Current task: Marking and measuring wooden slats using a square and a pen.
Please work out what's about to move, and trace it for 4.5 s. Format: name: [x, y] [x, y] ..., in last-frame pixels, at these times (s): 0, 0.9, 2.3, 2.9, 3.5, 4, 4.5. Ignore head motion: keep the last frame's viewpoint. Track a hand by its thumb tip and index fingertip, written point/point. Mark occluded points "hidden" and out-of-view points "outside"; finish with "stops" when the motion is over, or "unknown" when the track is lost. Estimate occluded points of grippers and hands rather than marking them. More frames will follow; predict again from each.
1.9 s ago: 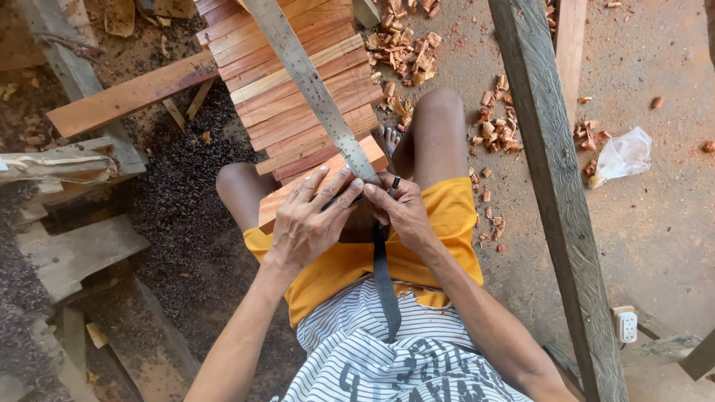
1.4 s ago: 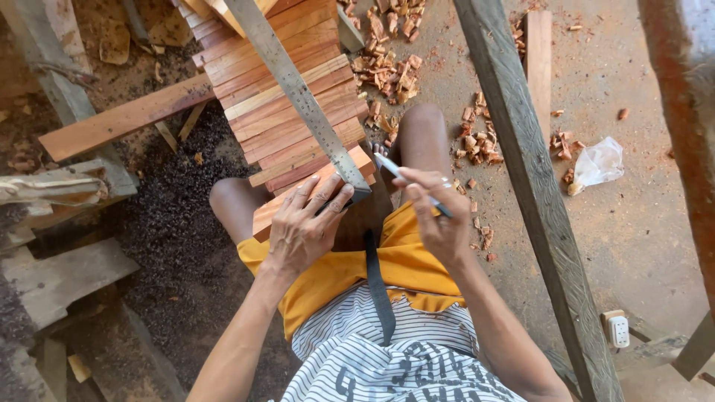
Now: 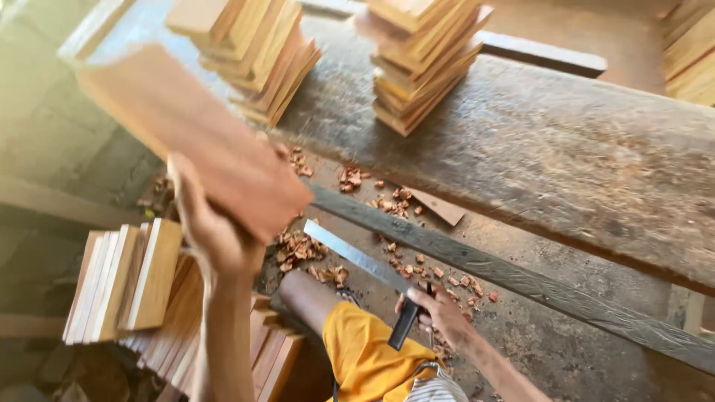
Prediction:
metal try square with black handle: [374, 268] [396, 269] [338, 274] [282, 294] [224, 345] stops
pen with black cap: [430, 296] [437, 292] [368, 287] [348, 308] [311, 364] [301, 360] [300, 361]
reddish wooden slat: hidden hidden [277, 372] [241, 372] [238, 377] [235, 370] [237, 367]
left hand: [180, 172]/[223, 129] [309, 249]/[288, 230] [284, 386]/[265, 375] [258, 390]/[246, 394] [281, 396]/[256, 363] [274, 387]/[260, 364] [276, 385]/[261, 363]
right hand: [413, 295]/[404, 304] [409, 292]/[406, 292] [357, 294]/[365, 289] [324, 318]/[330, 322] [282, 363]/[283, 369] [274, 360]/[276, 368] [274, 359]/[272, 365]

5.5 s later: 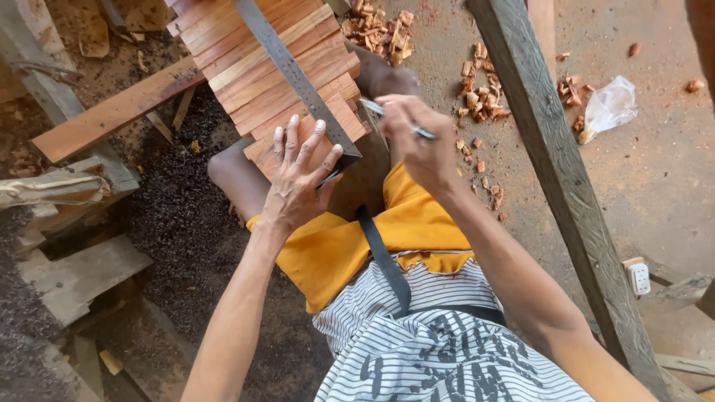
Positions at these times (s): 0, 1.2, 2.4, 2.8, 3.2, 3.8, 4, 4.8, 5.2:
metal try square with black handle: [307, 94] [398, 59] [422, 74] [423, 83] [416, 85] [293, 78] stops
pen with black cap: [397, 118] [462, 141] [487, 167] [486, 175] [480, 177] [374, 164] [364, 157] [363, 159] [362, 151]
reddish wooden slat: [309, 137] [305, 137] [306, 133] [302, 129] [295, 131] [306, 141] stops
left hand: [336, 179]/[340, 151] [311, 176]/[286, 109] [319, 171]/[281, 115] [309, 162]/[285, 115] [299, 143]/[288, 117] [341, 176]/[319, 126] [327, 168]/[325, 135] stops
right hand: [394, 109]/[380, 108] [434, 136]/[435, 145] [456, 158]/[451, 161] [454, 166]/[449, 168] [449, 168]/[444, 167] [346, 152]/[340, 157] [338, 143]/[330, 148] [339, 142]/[331, 148] [353, 137]/[340, 141]

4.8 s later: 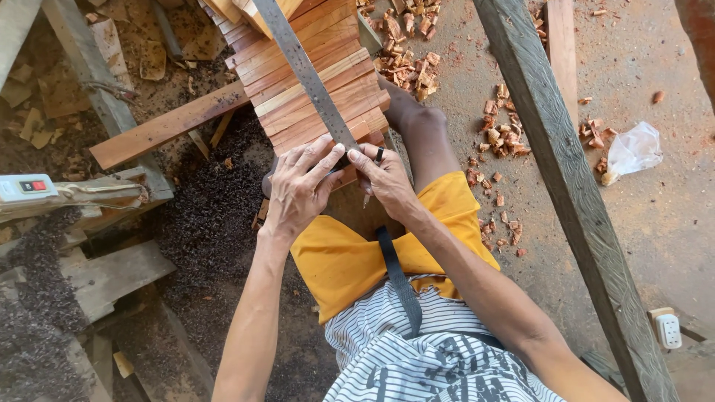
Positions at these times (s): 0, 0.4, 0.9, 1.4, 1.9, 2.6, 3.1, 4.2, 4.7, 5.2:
metal try square with black handle: [315, 92] [314, 92] [316, 92] [315, 97] [362, 119] [328, 116] [332, 116] [326, 117] [326, 129] [427, 107]
pen with black cap: [374, 171] [374, 163] [374, 151] [372, 173] [408, 202] [395, 190] [401, 196] [396, 141] [427, 194] [469, 188]
reddish wooden slat: [324, 148] [323, 149] [326, 149] [326, 154] [324, 163] [325, 171] [327, 173] [325, 178] [321, 180] [320, 161]
left hand: [339, 174]/[340, 146] [338, 172]/[339, 145] [339, 174]/[341, 148] [342, 180]/[345, 154] [347, 194]/[334, 160] [348, 196]/[349, 162] [355, 191]/[354, 161] [353, 205]/[353, 170] [354, 216]/[353, 181] [333, 185]/[309, 130]
right hand: [353, 154]/[345, 159] [367, 149]/[354, 153] [368, 146]/[362, 132] [356, 167]/[356, 174] [387, 184]/[386, 190] [370, 191]/[370, 196] [376, 196]/[373, 199] [416, 129]/[395, 133] [400, 180]/[401, 193] [452, 183]/[449, 185]

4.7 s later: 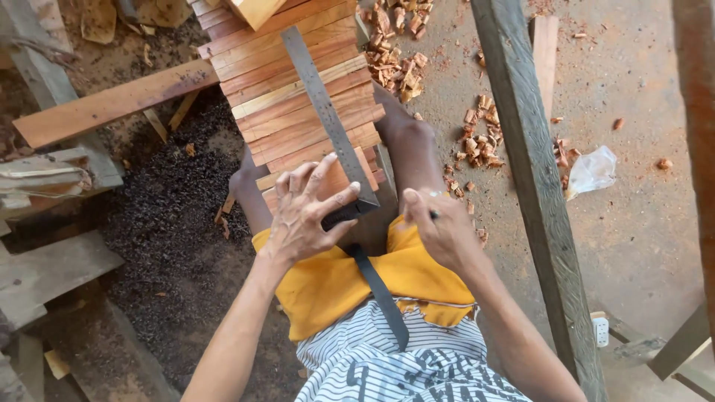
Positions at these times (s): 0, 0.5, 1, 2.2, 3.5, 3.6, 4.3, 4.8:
metal try square with black handle: [336, 132] [443, 126] [435, 150] [367, 132] [367, 120] stops
pen with black cap: [431, 214] [471, 212] [468, 231] hidden hidden hidden [413, 145] [446, 200]
reddish wooden slat: [322, 183] [322, 163] [339, 187] [352, 170] [344, 165] [345, 163] [339, 168] [339, 169]
left hand: [353, 226]/[358, 191] [335, 191]/[318, 129] [294, 227]/[309, 235] [386, 221]/[393, 176] [374, 202]/[385, 175] [375, 201]/[386, 175] [373, 205]/[381, 180] [371, 206]/[379, 181]
right hand: [406, 196]/[404, 208] [456, 206]/[451, 207] [455, 217]/[450, 223] [395, 189]/[392, 194] [389, 183]/[382, 187] [393, 181]/[387, 184] [406, 142]/[406, 132] [427, 174]/[424, 199]

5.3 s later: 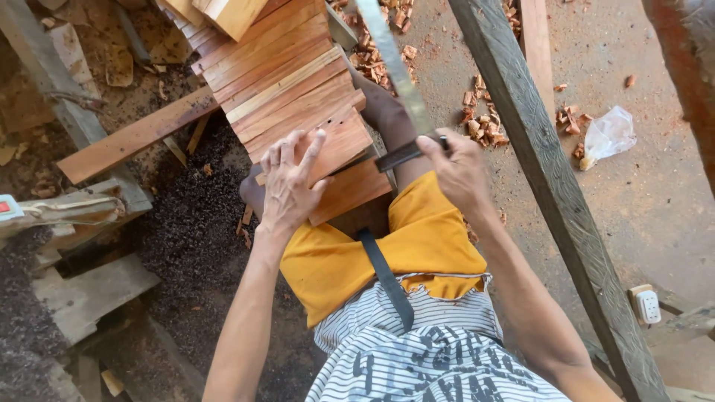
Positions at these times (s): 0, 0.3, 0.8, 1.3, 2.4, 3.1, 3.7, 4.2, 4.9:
metal try square with black handle: [407, 92] [457, 86] [454, 90] [442, 95] [420, 103] [420, 96] [451, 123] [368, 198] [350, 173]
pen with black cap: [442, 145] [495, 153] [499, 165] [490, 174] [475, 181] [474, 181] [481, 185] [404, 195] [384, 147]
reddish wooden slat: [318, 151] [321, 150] [315, 158] [318, 157] [316, 147] [325, 168] [342, 172] [326, 157] [321, 173]
left hand: [331, 184]/[323, 136] [322, 174]/[316, 142] [304, 162]/[302, 140] [315, 174]/[313, 154] [321, 181]/[308, 122] [323, 176]/[324, 147] [326, 179]/[327, 156] [311, 167]/[309, 145] [297, 162]/[286, 146]
right hand: [421, 142]/[422, 151] [467, 144]/[465, 156] [471, 155]/[470, 163] [461, 164]/[465, 170] [447, 176]/[448, 184] [447, 174]/[444, 183] [456, 175]/[460, 159] [383, 197]/[380, 189] [365, 151]/[359, 146]

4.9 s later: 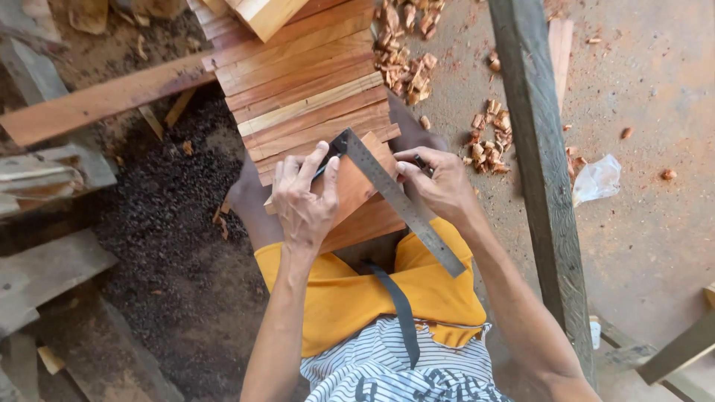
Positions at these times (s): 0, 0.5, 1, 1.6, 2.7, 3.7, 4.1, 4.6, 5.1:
metal try square with black handle: [385, 188] [366, 145] [373, 130] [373, 128] [374, 129] [377, 180] [384, 185] [375, 158] [378, 153]
pen with black cap: [422, 166] [443, 143] [409, 137] [410, 137] [405, 127] [430, 190] [410, 160] [449, 132] [431, 153]
reddish wooden slat: [351, 179] [346, 143] [351, 132] [352, 131] [354, 131] [352, 175] [347, 156] [341, 138] [346, 133]
left hand: [330, 161]/[322, 142] [329, 143]/[320, 123] [343, 135]/[336, 113] [342, 133]/[335, 114] [344, 134]/[336, 113] [317, 167]/[304, 146] [337, 156]/[330, 137] [336, 154]/[329, 133] [341, 152]/[334, 128]
right hand: [401, 165]/[395, 157] [442, 126]/[432, 121] [395, 135]/[396, 123] [395, 137]/[395, 125] [390, 128]/[388, 113] [402, 182]/[388, 151] [390, 154]/[373, 123] [454, 109]/[432, 119] [417, 143]/[416, 138]

